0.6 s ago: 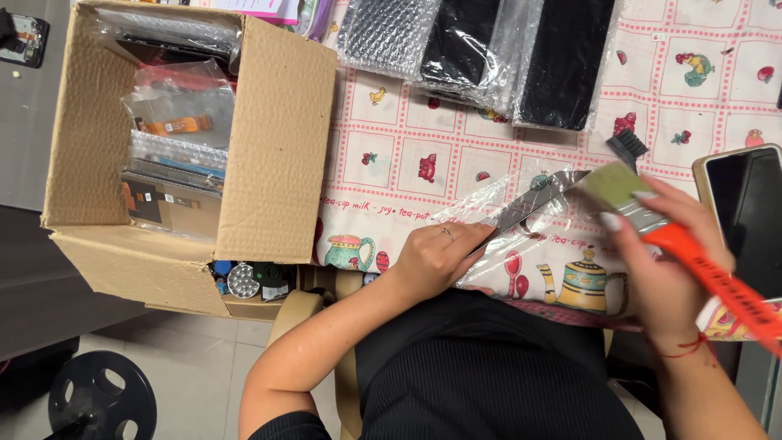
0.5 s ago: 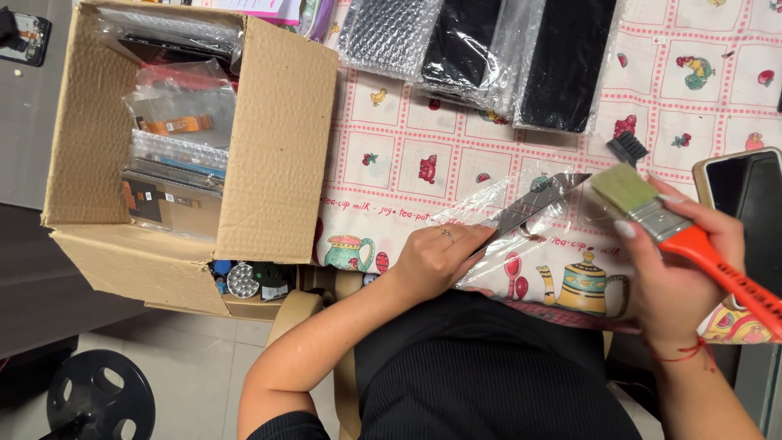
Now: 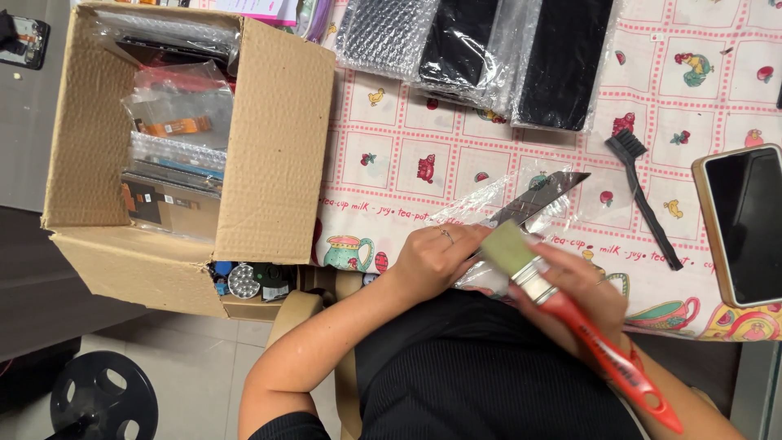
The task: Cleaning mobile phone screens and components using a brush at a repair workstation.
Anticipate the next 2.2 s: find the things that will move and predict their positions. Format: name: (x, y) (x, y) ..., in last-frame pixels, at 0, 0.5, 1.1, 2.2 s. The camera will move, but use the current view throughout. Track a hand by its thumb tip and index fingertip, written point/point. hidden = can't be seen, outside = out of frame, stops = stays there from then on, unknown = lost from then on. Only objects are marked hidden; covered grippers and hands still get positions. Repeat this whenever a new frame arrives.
orange-handled paintbrush: (566, 310) (643, 256) (699, 231) (645, 267)
black phone screen with flex cable: (528, 204) (523, 207) (514, 221) (507, 197)
left hand: (479, 258)/(489, 231) (483, 247)/(487, 231) (481, 243)/(484, 231) (491, 217)/(487, 225)
right hand: (513, 290)/(541, 275) (584, 232)/(619, 218) (653, 204)/(659, 201) (580, 251)/(604, 231)

